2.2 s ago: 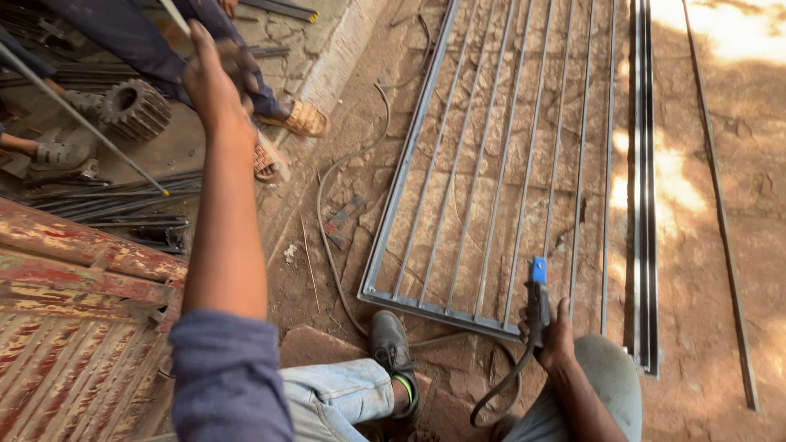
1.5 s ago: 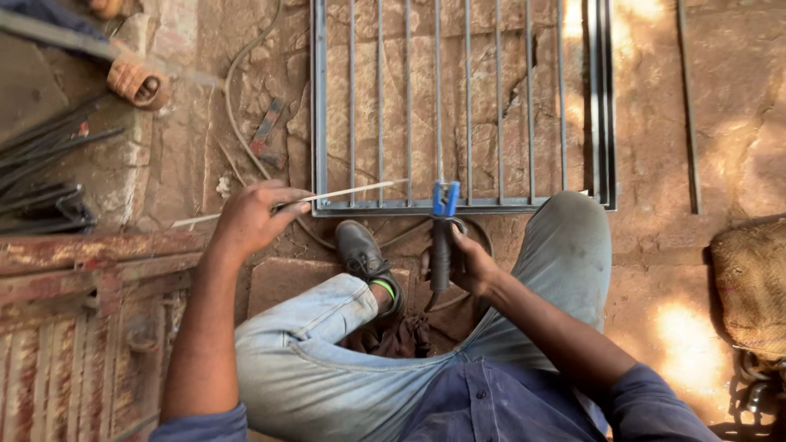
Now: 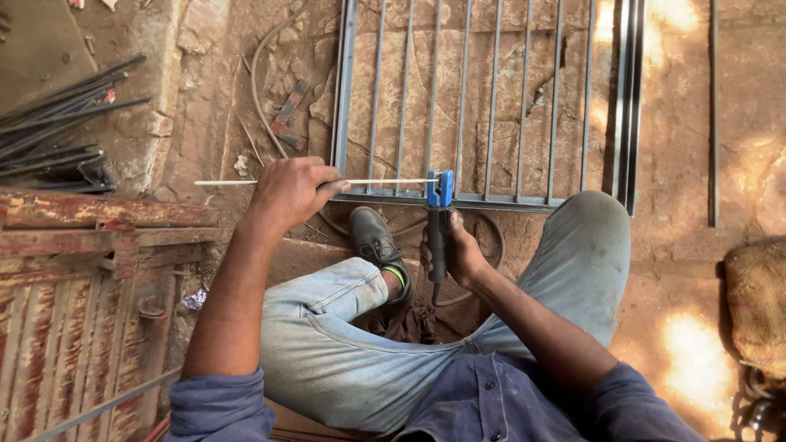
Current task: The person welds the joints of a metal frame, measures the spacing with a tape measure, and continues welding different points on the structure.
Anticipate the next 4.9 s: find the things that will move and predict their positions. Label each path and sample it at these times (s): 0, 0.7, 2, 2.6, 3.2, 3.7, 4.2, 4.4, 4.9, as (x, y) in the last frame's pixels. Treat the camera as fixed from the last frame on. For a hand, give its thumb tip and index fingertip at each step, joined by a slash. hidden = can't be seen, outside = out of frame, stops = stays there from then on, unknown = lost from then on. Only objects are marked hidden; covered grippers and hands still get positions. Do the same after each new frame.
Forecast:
blue and black electrode holder with cable: (438, 219) (446, 215) (599, 203) (556, 166) (542, 179) (555, 172) (561, 181) (559, 189) (553, 210)
welding electrode rod: (316, 182) (318, 190) hidden (485, 159) (475, 179) (484, 171) (490, 179) (489, 188) (483, 202)
left hand: (346, 187)/(336, 181) (358, 197)/(340, 194) (384, 212)/(376, 184) (400, 205)/(387, 186) (400, 218)/(395, 194) (402, 222)/(395, 200) stops
right hand: (458, 210)/(427, 236) (438, 223)/(441, 240) (589, 179)/(595, 171) (540, 181)/(553, 170) (530, 195)/(540, 185) (545, 185)/(557, 182) (553, 204)/(562, 182) (558, 214)/(561, 189) (549, 238)/(546, 193)

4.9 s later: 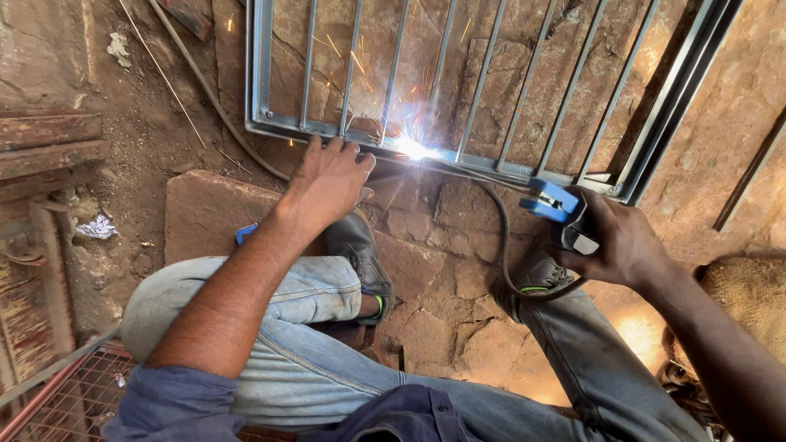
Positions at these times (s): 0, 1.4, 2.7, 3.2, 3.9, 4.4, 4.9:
blue and black electrode holder with cable: (569, 217) (599, 174) (592, 173) (653, 186) (616, 200) (613, 216) (627, 192)
welding electrode rod: (481, 176) (512, 140) (511, 139) (551, 143) (526, 164) (526, 173) (537, 158)
right hand: (549, 255)/(569, 187) (579, 196)/(593, 186) (574, 193)/(586, 182) (624, 212)/(643, 192) (599, 238)/(618, 193) (595, 252)/(615, 210) (608, 226)/(623, 199)

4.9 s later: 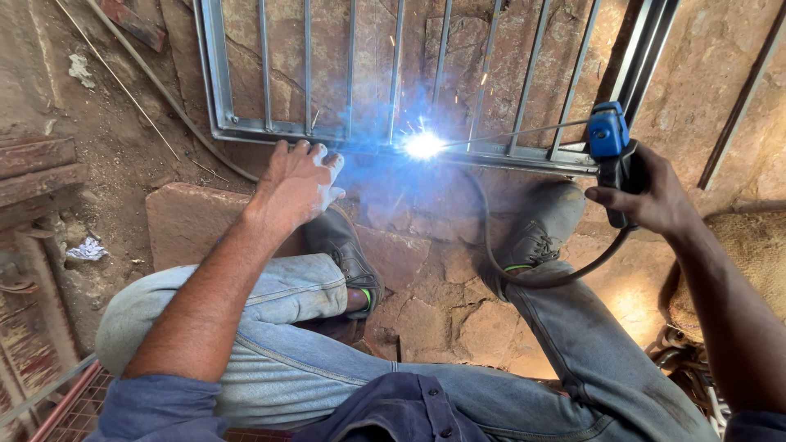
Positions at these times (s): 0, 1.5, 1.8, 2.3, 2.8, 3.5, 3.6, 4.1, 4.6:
blue and black electrode holder with cable: (612, 157) (659, 139) (698, 161) outside outside (714, 163) (707, 162) (685, 163) (662, 165)
welding electrode rod: (516, 133) (541, 108) (580, 124) (710, 112) (778, 182) (608, 111) (588, 115) (577, 131) (565, 138)
left hand: (340, 194)/(335, 159) (344, 201)/(351, 150) (343, 201)/(351, 149) (372, 198)/(381, 146) (366, 193)/(376, 130) (381, 177)/(387, 130) (389, 175)/(394, 127) (390, 174)/(394, 131) (387, 179)/(392, 135)
right hand: (593, 195)/(609, 165) (639, 158)/(639, 141) (668, 194)/(693, 180) (753, 248)/outside outside (694, 180)/(715, 161) (688, 179)/(707, 158) (662, 188)/(682, 169) (640, 198)/(674, 149)

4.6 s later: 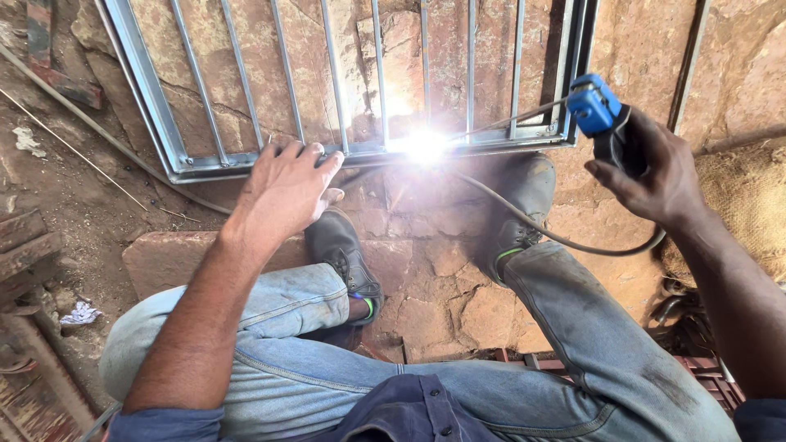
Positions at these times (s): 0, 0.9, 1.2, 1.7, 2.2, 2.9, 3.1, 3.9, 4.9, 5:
blue and black electrode holder with cable: (605, 129) (609, 124) (614, 124) (615, 126) (616, 126) (617, 132) (618, 131) (613, 127) (640, 142) (637, 146)
welding electrode rod: (506, 122) (510, 117) (512, 117) (517, 120) (517, 118) (516, 118) (517, 117) (517, 113) (540, 124) (540, 127)
left hand: (336, 200)/(333, 156) (344, 197)/(339, 154) (343, 195)/(338, 154) (343, 197)/(340, 156) (344, 199)/(340, 158) (341, 199)/(340, 158) (341, 199)/(340, 158) (350, 198)/(352, 154) (361, 205)/(369, 158) (361, 205)/(369, 158)
right hand: (591, 167)/(615, 110) (597, 162)/(613, 123) (602, 157)/(617, 126) (602, 158)/(618, 122) (602, 158)/(615, 133) (607, 144)/(615, 141) (608, 144)/(614, 142) (602, 140)/(612, 141) (624, 175)/(649, 133) (622, 181)/(648, 136)

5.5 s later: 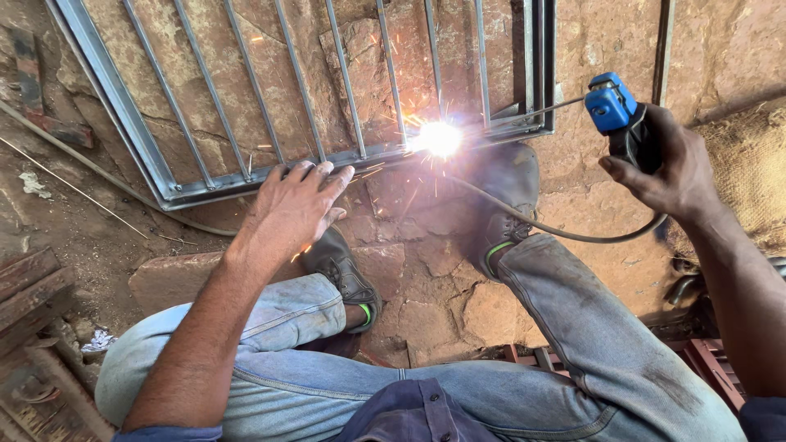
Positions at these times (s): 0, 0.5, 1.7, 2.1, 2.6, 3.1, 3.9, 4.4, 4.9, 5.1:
blue and black electrode holder with cable: (619, 128) (623, 114) (626, 98) (624, 95) (622, 95) (671, 103) (657, 109) (662, 108) stops
welding electrode rod: (518, 118) (524, 108) (529, 96) (527, 95) (527, 92) (570, 94) (560, 102) stops
right hand: (606, 163)/(634, 118) (612, 146)/(633, 119) (615, 115)/(636, 94) (613, 112)/(625, 105) (610, 113)/(622, 109) (656, 129)/(681, 134) (641, 144)/(676, 117) (646, 142)/(680, 113) (647, 136)/(676, 117) (649, 133)/(677, 128)

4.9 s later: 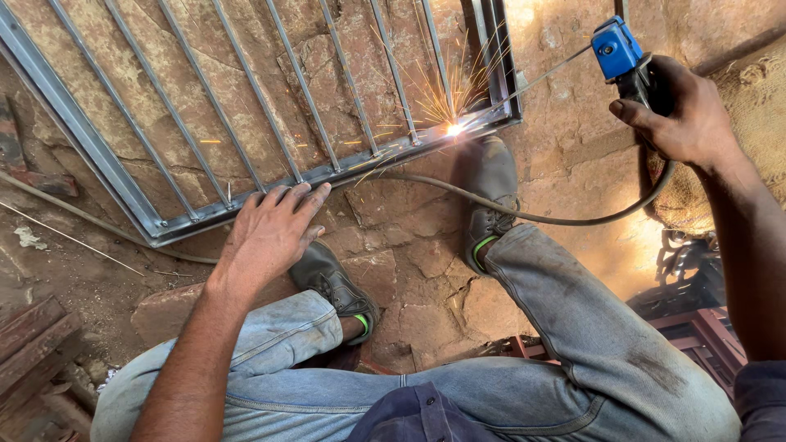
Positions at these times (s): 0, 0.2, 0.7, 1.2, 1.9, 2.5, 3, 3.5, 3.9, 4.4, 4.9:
blue and black electrode holder with cable: (629, 77) (629, 76) (630, 74) (627, 75) (615, 73) (586, 84) (587, 82) (739, 49) (733, 88) (689, 180) hidden
welding electrode rod: (531, 85) (531, 84) (530, 82) (530, 82) (521, 83) (502, 95) (502, 94) (586, 70) (645, 53) (617, 112) hidden
left hand: (322, 234)/(323, 186) (321, 234)/(323, 186) (321, 234)/(322, 185) (322, 234)/(324, 186) (321, 234)/(323, 189) (322, 234)/(323, 187) (321, 236)/(324, 189) (318, 237)/(320, 190) (291, 247)/(284, 187) (13, 403)/outside (241, 301)/(206, 293)
right hand: (617, 109)/(645, 85) (618, 106)/(646, 96) (617, 102)/(646, 97) (617, 98)/(642, 84) (604, 106)/(635, 83) (577, 125)/(605, 90) (581, 122)/(609, 85) (722, 55)/(743, 36) (704, 120)/(733, 103) (634, 167)/(687, 156) unknown

